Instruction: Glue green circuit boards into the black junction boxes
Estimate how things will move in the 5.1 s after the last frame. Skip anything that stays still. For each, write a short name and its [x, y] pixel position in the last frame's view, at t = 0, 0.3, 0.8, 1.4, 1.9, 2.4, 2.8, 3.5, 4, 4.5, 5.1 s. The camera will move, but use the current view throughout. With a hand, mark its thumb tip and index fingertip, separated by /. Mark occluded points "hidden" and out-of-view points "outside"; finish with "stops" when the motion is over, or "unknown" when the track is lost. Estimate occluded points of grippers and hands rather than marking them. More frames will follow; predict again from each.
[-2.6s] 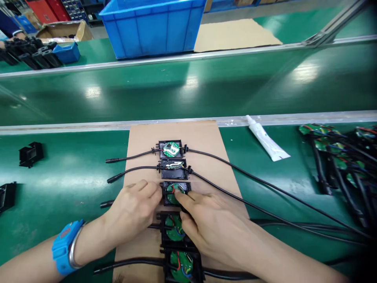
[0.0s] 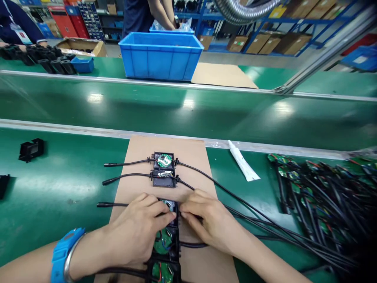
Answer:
left hand: [156, 219]/[175, 210] [144, 175]/[146, 176] [148, 177]/[148, 179] [148, 174]/[152, 175] [143, 182]/[147, 185] [142, 192]/[154, 178] [149, 189]/[157, 180] [154, 190]/[162, 190] [159, 192]/[167, 187] [154, 195]/[168, 189] [151, 191]/[171, 182]
right hand: [187, 205]/[180, 209] [186, 184]/[179, 176] [178, 183]/[173, 185] [171, 181]/[165, 180] [171, 186]/[163, 182] [170, 188]/[163, 186] [177, 193]/[167, 181] [180, 183]/[181, 191] [179, 184]/[176, 191] [180, 183]/[177, 193] [180, 184]/[175, 185]

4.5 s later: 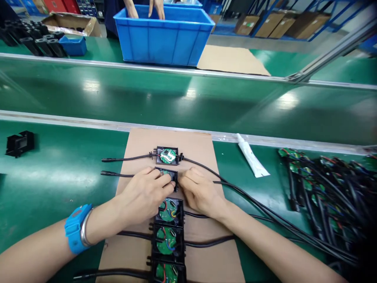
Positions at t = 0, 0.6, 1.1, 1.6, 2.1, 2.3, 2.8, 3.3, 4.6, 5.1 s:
left hand: [157, 194]/[172, 187] [154, 189]/[175, 180] [155, 192]/[175, 185] [157, 196]/[176, 184] [147, 151]/[146, 154] [152, 151]/[150, 153] [155, 153]/[153, 155] [153, 152]/[153, 157] [147, 161]/[146, 163] [146, 162]/[153, 158]
right hand: [185, 181]/[182, 191] [186, 182]/[180, 183] [185, 181]/[180, 183] [185, 183]/[181, 187] [194, 160]/[190, 164] [191, 164]/[190, 172] [184, 157]/[172, 154] [178, 164]/[167, 161] [177, 169]/[172, 170] [177, 170]/[170, 169]

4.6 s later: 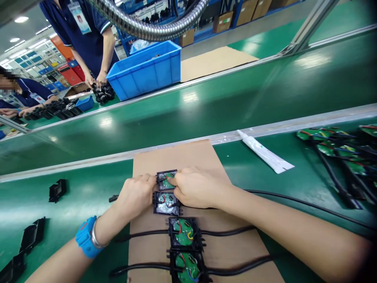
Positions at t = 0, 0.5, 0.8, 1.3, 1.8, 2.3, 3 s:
left hand: [151, 184]/[152, 186] [150, 185]/[156, 179] [150, 191]/[163, 181] [161, 195]/[170, 186] [162, 198]/[170, 187] [163, 194]/[171, 191] [161, 193]/[174, 184]
right hand: [178, 187]/[177, 188] [178, 188]/[175, 187] [179, 188]/[171, 187] [185, 186]/[185, 189] [182, 180]/[186, 186] [184, 182]/[182, 187] [180, 179]/[176, 182]

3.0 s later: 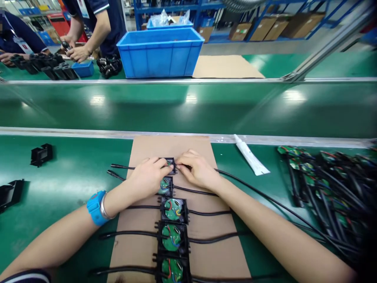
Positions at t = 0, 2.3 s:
empty black junction box: [11, 193] outside
left hand: [159, 174]/[172, 169] [25, 177]/[24, 165]
right hand: [179, 165]/[174, 167] [63, 150]/[66, 147]

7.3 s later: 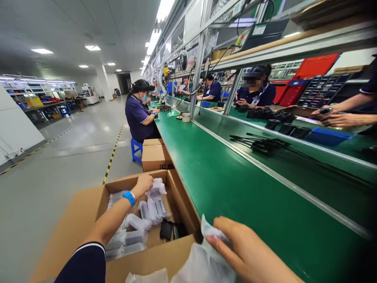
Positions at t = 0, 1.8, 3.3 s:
white plastic wrapping: [203, 259] [174, 195] [201, 189]
left hand: [155, 181]/[153, 178] [159, 187]/[157, 183] [143, 194]/[141, 191]
right hand: [209, 235]/[224, 249] [189, 163]/[195, 174] [215, 175]/[217, 174]

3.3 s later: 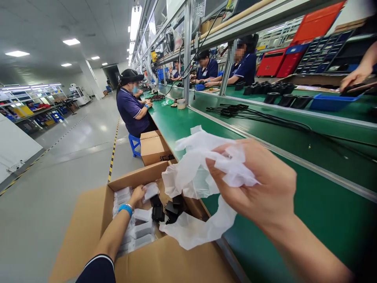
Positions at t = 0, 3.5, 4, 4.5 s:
left hand: [147, 188]/[145, 186] [183, 226]/[183, 212] [169, 196]/[168, 191] unknown

